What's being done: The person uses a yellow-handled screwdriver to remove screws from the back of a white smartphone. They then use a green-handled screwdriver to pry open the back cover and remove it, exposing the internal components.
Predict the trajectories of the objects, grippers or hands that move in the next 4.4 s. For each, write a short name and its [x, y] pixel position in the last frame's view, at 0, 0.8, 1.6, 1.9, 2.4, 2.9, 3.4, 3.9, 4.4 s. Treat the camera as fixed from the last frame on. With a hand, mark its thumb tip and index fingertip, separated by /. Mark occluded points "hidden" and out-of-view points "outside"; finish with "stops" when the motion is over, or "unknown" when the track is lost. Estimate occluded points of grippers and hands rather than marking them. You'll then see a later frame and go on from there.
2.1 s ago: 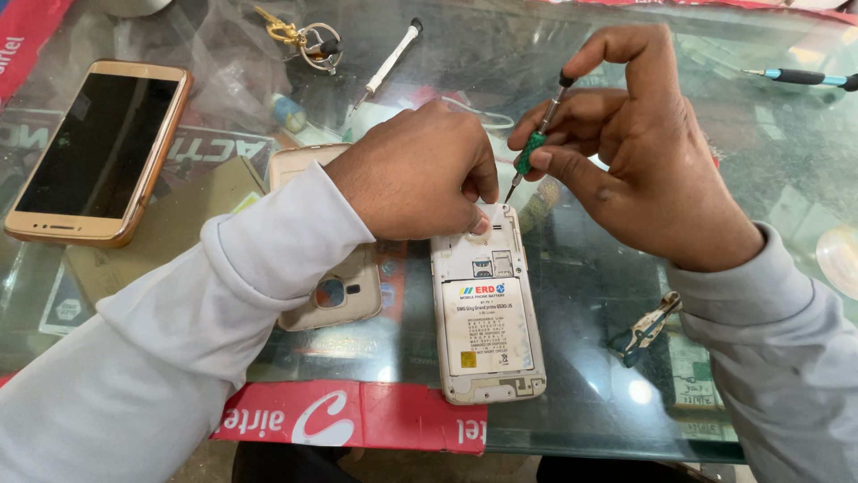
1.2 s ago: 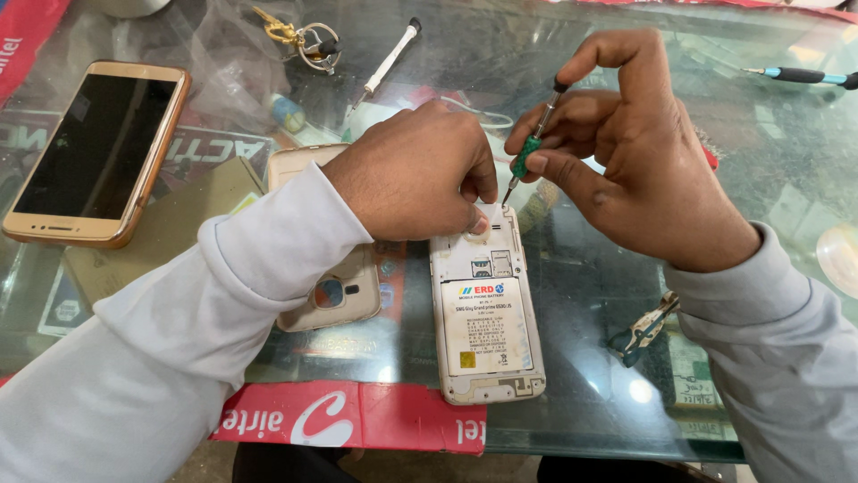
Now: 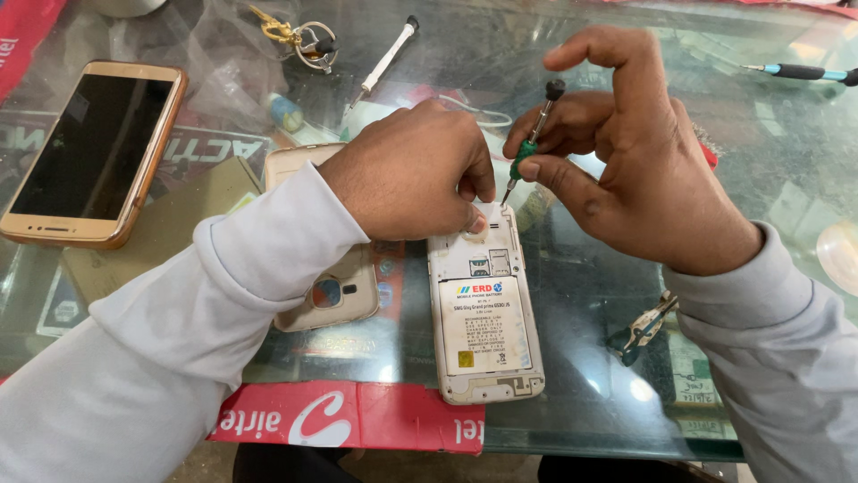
green-handled precision screwdriver: [523, 157] [516, 158] [505, 155] [515, 158] [505, 157] [506, 155] [511, 152] [500, 153] [503, 151]
left hand: [472, 225]/[476, 195] [470, 226]/[477, 195] [465, 222]/[455, 199] [463, 224]/[453, 204] [462, 223]/[452, 202] [463, 223]/[451, 203] [460, 223]/[442, 202] [457, 221]/[434, 196] [456, 217]/[432, 195]
right hand: [525, 165]/[557, 71] [516, 175]/[535, 77] [499, 180]/[516, 77] [512, 183]/[541, 94] [497, 181]/[519, 84] [498, 184]/[522, 78] [493, 184]/[528, 76] [492, 182]/[517, 72] [486, 184]/[521, 69]

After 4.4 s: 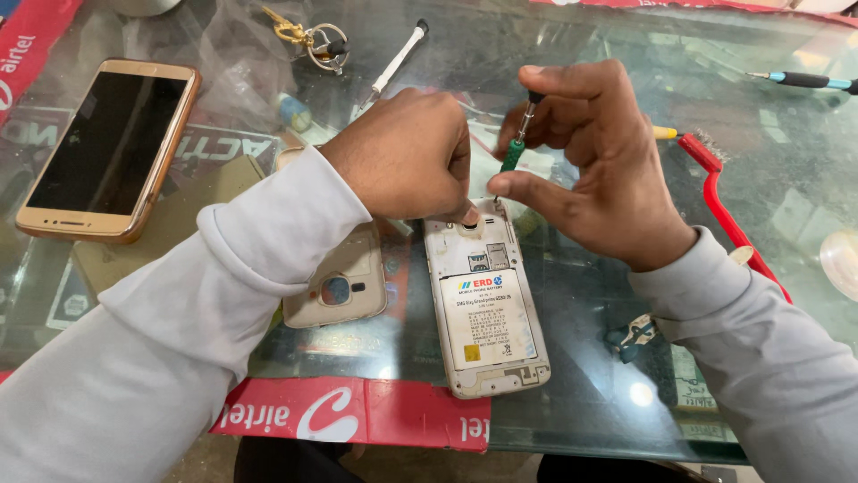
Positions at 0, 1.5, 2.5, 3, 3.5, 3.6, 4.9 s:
green-handled precision screwdriver: [513, 154] [526, 173] [547, 143] [535, 145] [531, 150] [532, 151] [525, 165]
left hand: [465, 219]/[442, 197] [473, 225]/[502, 203] [470, 225]/[503, 208] [471, 222]/[489, 199] [469, 220]/[490, 197] [469, 222]/[488, 199] [471, 222]/[464, 201]
right hand: [496, 186]/[534, 75] [509, 207]/[522, 133] [533, 163]/[549, 73] [520, 171]/[554, 60] [516, 174]/[544, 73] [516, 177]/[542, 67] [510, 187]/[514, 94]

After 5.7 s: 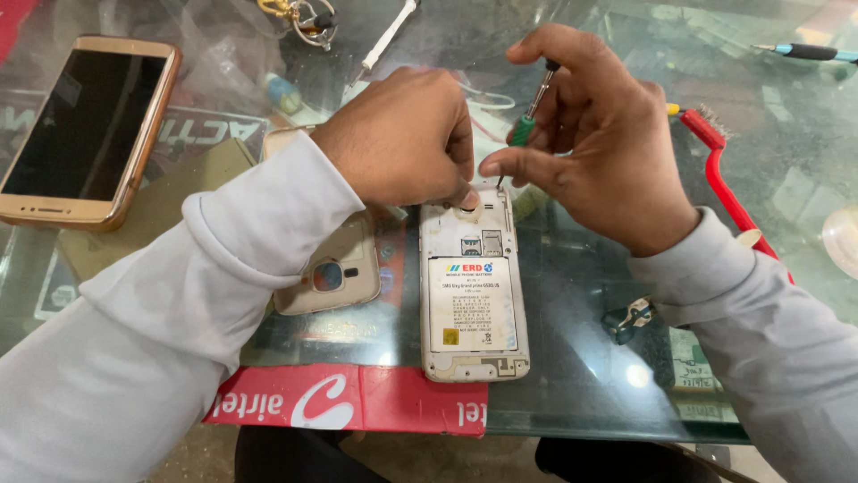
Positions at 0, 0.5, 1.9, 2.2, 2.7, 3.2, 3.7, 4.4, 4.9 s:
green-handled precision screwdriver: [521, 131] [524, 131] [529, 128] [527, 130] [659, 98] [572, 174] stops
yellow-handled screwdriver: hidden hidden hidden hidden [660, 192] [661, 196] [664, 47] [577, 70] [562, 81]
right hand: [486, 169]/[512, 55] [489, 171]/[520, 58] [521, 156]/[512, 39] [502, 164]/[510, 53] [606, 84]/[635, 4] [634, 192]/[658, 166] [658, 78]/[650, 42] [578, 61]/outside [559, 82]/outside

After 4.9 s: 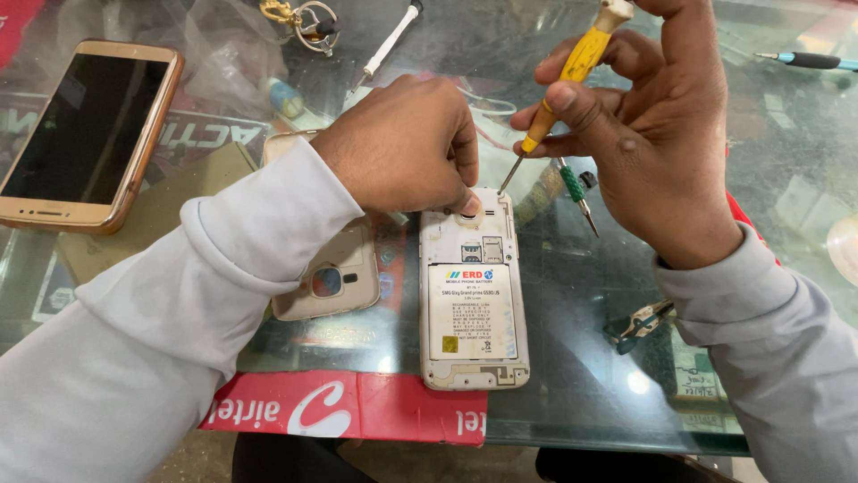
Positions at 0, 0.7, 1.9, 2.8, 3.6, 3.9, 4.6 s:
yellow-handled screwdriver: [562, 90] [563, 90] [538, 89] [540, 99] [542, 102] [553, 113] [542, 106]
left hand: [469, 213]/[453, 187] [470, 213]/[455, 184] [467, 210]/[456, 182] [464, 210]/[452, 184] [466, 234]/[440, 193] [461, 233]/[438, 198] [458, 235]/[433, 194]
right hand: [559, 89]/outside [556, 88]/outside [510, 148]/outside [506, 151]/[589, 31] [507, 143]/[595, 30] [507, 157]/[616, 59] [515, 148]/outside

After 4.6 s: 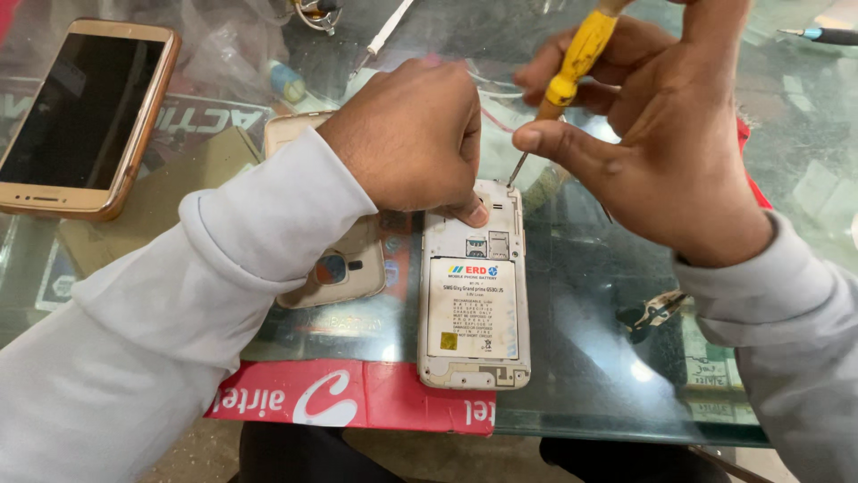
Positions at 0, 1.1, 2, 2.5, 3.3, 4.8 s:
white smartphone with exposed battery: [475, 283] [480, 283] [562, 82] [585, 77] [586, 85] [510, 131]
yellow-handled screwdriver: [567, 81] [561, 114] outside outside outside [624, 20]
left hand: [467, 222]/[442, 180] [468, 259]/[454, 184] [580, 63]/outside [593, 85]/outside [608, 83]/outside [514, 74]/[513, 9]
right hand: [529, 131]/outside [534, 170]/[539, 152] [593, 80]/[583, 53] [675, 63]/[606, 63] [703, 54]/[624, 52] [579, 73]/[563, 41]

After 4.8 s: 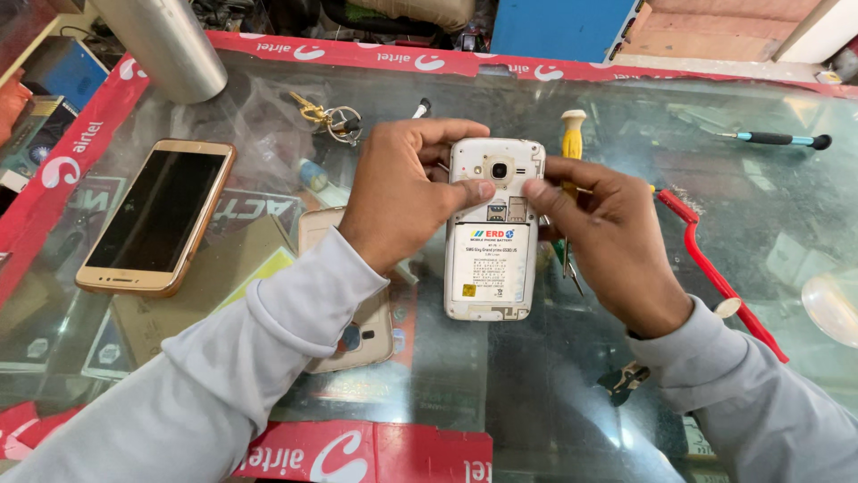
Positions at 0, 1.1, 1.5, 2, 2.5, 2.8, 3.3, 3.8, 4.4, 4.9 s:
white smartphone with exposed battery: [493, 228] [492, 309] [492, 310] [491, 311] [491, 312] [490, 312] [490, 312] [488, 311] [481, 311] [479, 314]
yellow-handled screwdriver: [572, 150] [562, 156] [557, 159] [554, 162] [542, 160] [520, 165] [529, 160] [552, 166] [528, 190] [508, 221]
left hand: [493, 189]/[490, 144] [464, 259]/[441, 245] [468, 260]/[475, 226] [467, 260]/[476, 227] [468, 258]/[477, 228] [468, 258]/[475, 228] [464, 257]/[473, 232] [463, 255]/[469, 233] [459, 256]/[468, 228] [456, 263]/[464, 231]
right hand: [543, 187]/[531, 162] [549, 178]/[605, 85] [545, 178]/[597, 88] [542, 182]/[594, 96] [518, 184]/[568, 100] [512, 200]/[538, 106] [506, 201]/[551, 97] [521, 179]/[572, 121] [519, 194]/[556, 188] [565, 218]/[563, 203]

